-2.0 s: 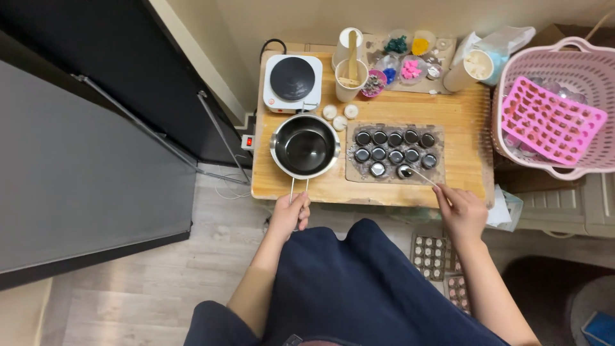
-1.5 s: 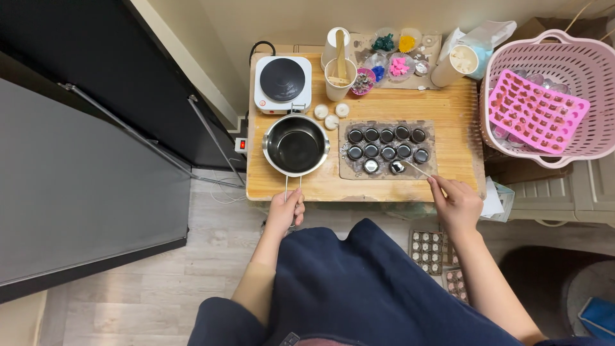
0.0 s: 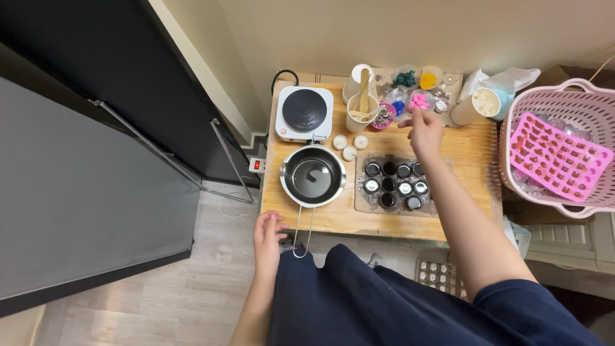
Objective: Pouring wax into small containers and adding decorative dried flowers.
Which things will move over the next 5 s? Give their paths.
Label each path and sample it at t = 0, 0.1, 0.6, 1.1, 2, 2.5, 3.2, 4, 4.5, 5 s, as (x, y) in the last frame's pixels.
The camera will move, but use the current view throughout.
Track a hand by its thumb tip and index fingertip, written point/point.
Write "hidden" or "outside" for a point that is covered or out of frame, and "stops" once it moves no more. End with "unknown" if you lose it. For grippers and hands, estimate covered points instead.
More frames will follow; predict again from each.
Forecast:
pink silicone cup of wicks: (383, 116) (383, 116) (383, 123) (392, 132) (419, 195) (408, 200) (392, 215) (390, 218) (389, 219) (377, 222)
short wick with metal tab: hidden hidden hidden hidden hidden hidden hidden hidden (395, 210) (414, 197)
left hand: (272, 216)/(277, 212) (270, 219)/(275, 215) (266, 224)/(266, 218) (294, 203)/(285, 193) (429, 214)/(419, 175) (421, 219)/(409, 183) (401, 238)/(400, 199) (399, 240)/(396, 202) (398, 241)/(395, 205) (387, 242)/(382, 209)
right hand: (410, 108)/(402, 109) (410, 118)/(408, 114) (386, 131)/(383, 132) (402, 141)/(397, 139) (436, 195)/(427, 194) (440, 198)/(439, 176) (416, 209)/(411, 197) (405, 215)/(399, 205) (403, 214)/(400, 203) (419, 202)/(421, 191)

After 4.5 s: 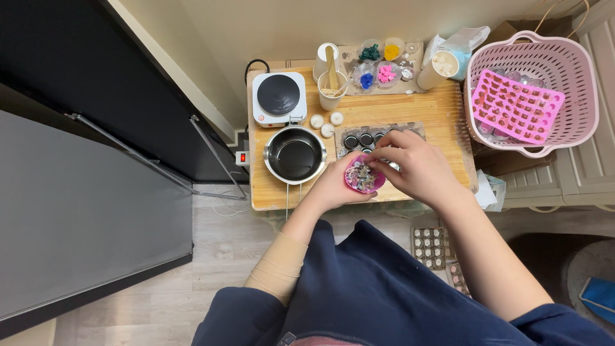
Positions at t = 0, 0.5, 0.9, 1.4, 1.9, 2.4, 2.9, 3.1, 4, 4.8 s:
pink silicone cup of wicks: (364, 175) (356, 183) (358, 198) (357, 180) (355, 177) (353, 176) (353, 178) (353, 178) (364, 159) (359, 157)
short wick with metal tab: (367, 164) (384, 151) (368, 137) (353, 133) (345, 131) (345, 131) (345, 132) (345, 133) (335, 112) (335, 112)
left hand: (377, 197)/(371, 165) (369, 201)/(361, 173) (371, 211)/(361, 183) (368, 191)/(359, 165) (367, 184)/(356, 163) (364, 182)/(353, 160) (364, 185)/(353, 163) (365, 185)/(354, 162) (377, 162)/(361, 142) (373, 161)/(358, 144)
right hand: (376, 168)/(371, 159) (390, 155)/(390, 145) (374, 138)/(375, 133) (359, 135)/(358, 130) (354, 134)/(351, 129) (354, 136)/(350, 130) (353, 136)/(349, 131) (352, 136)/(350, 131) (360, 138)/(360, 128) (374, 132)/(371, 125)

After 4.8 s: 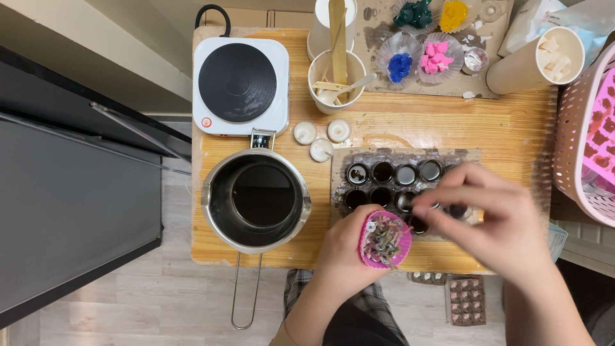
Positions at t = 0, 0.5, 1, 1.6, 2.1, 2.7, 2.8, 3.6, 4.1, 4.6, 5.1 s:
pink silicone cup of wicks: (384, 239) (376, 249) (374, 248) (374, 249) (390, 249) (397, 251) stops
short wick with metal tab: (407, 205) (385, 173) (383, 174) (383, 174) (377, 176) stops
left hand: (407, 253)/(385, 213) (393, 269)/(377, 223) (392, 268)/(375, 223) (393, 268)/(377, 224) (412, 263)/(392, 222) (420, 266)/(397, 222) (422, 271)/(400, 223) (419, 270)/(399, 223) (415, 269)/(399, 225) (416, 272)/(399, 222) (415, 274)/(399, 224)
right hand: (422, 220)/(419, 204) (394, 179)/(394, 170) (391, 180)/(393, 173) (395, 180)/(396, 171) (402, 233)/(407, 220) (399, 235)/(405, 227) (399, 236)/(405, 228) (416, 227)/(412, 214) (416, 225)/(419, 211) (414, 234)/(410, 224) (422, 232)/(421, 215)

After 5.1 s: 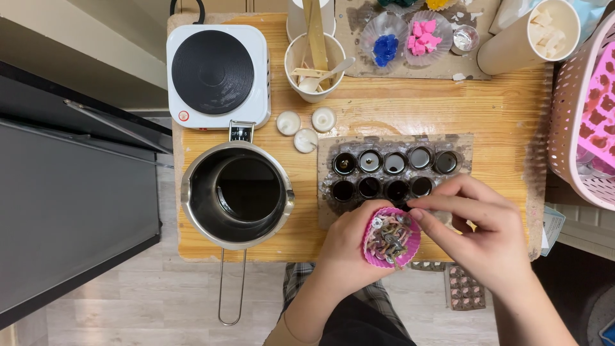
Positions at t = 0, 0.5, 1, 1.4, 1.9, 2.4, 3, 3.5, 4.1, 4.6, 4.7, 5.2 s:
pink silicone cup of wicks: (391, 236) (382, 239) (377, 241) (377, 242) (381, 238) (392, 244) (396, 248) (392, 244) (392, 243) (382, 244) stops
short wick with metal tab: (405, 205) (406, 165) (397, 165) (396, 165) stops
short wick with metal tab: hidden hidden hidden hidden hidden hidden hidden (404, 225) (413, 218) (423, 166) (421, 163) (417, 163)
left hand: (412, 260)/(395, 210) (401, 260)/(383, 212) (398, 261)/(379, 215) (397, 263)/(380, 216) (403, 257)/(383, 210) (410, 252)/(392, 214) (418, 260)/(398, 218) (417, 262)/(396, 214) (414, 261)/(396, 216) (404, 267)/(385, 217) stops
right hand: (419, 217)/(417, 200) (420, 171)/(421, 157) (405, 167)/(407, 156) (403, 167)/(405, 155) (420, 193)/(426, 176) (397, 237)/(408, 225) (399, 234)/(411, 224) (410, 237)/(412, 221) (421, 223)/(426, 212) (436, 171)/(437, 165) (433, 170)/(433, 164) (428, 169)/(427, 161)

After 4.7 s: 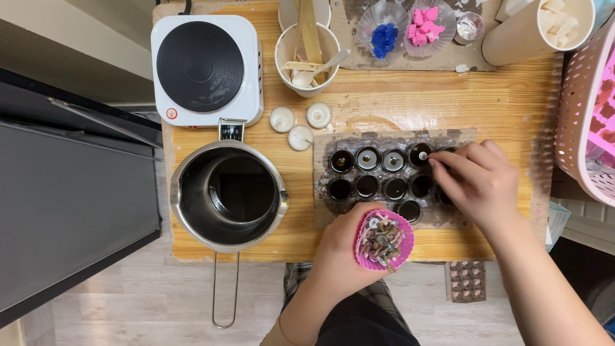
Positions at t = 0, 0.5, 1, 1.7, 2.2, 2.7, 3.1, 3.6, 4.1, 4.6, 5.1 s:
right hand: (436, 162)/(435, 156) (430, 161)/(430, 153) (430, 161)/(430, 153) (435, 167)/(432, 159) (439, 173)/(433, 159) (441, 163)/(436, 154) (433, 163)/(435, 156) (436, 166)/(435, 161) (450, 174)/(434, 160) (455, 175)/(429, 159) (458, 173)/(429, 158)

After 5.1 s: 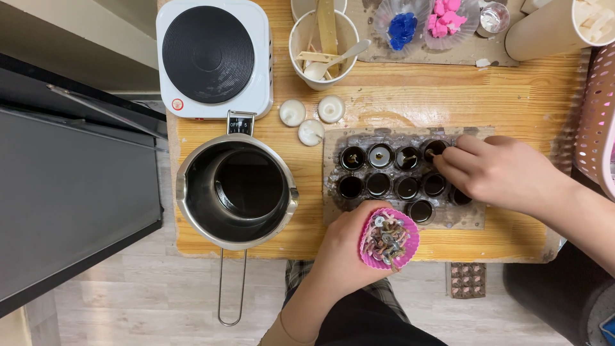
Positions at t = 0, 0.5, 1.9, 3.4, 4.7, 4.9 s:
pink silicone cup of wicks: (389, 238) (395, 236) (429, 230) (402, 232) stops
short wick with metal tab: hidden hidden (462, 232) (455, 157) stops
left hand: (407, 263)/(392, 210) (414, 260)/(397, 207) (463, 264)/(432, 201) (426, 253)/(401, 202) (427, 246)/(400, 199) (423, 247)/(400, 201)
right hand: (470, 170)/(441, 154) (481, 159)/(487, 154) (479, 239)/(490, 225) (466, 162)/(468, 158) (431, 234)/(430, 215) (421, 237)/(416, 216)

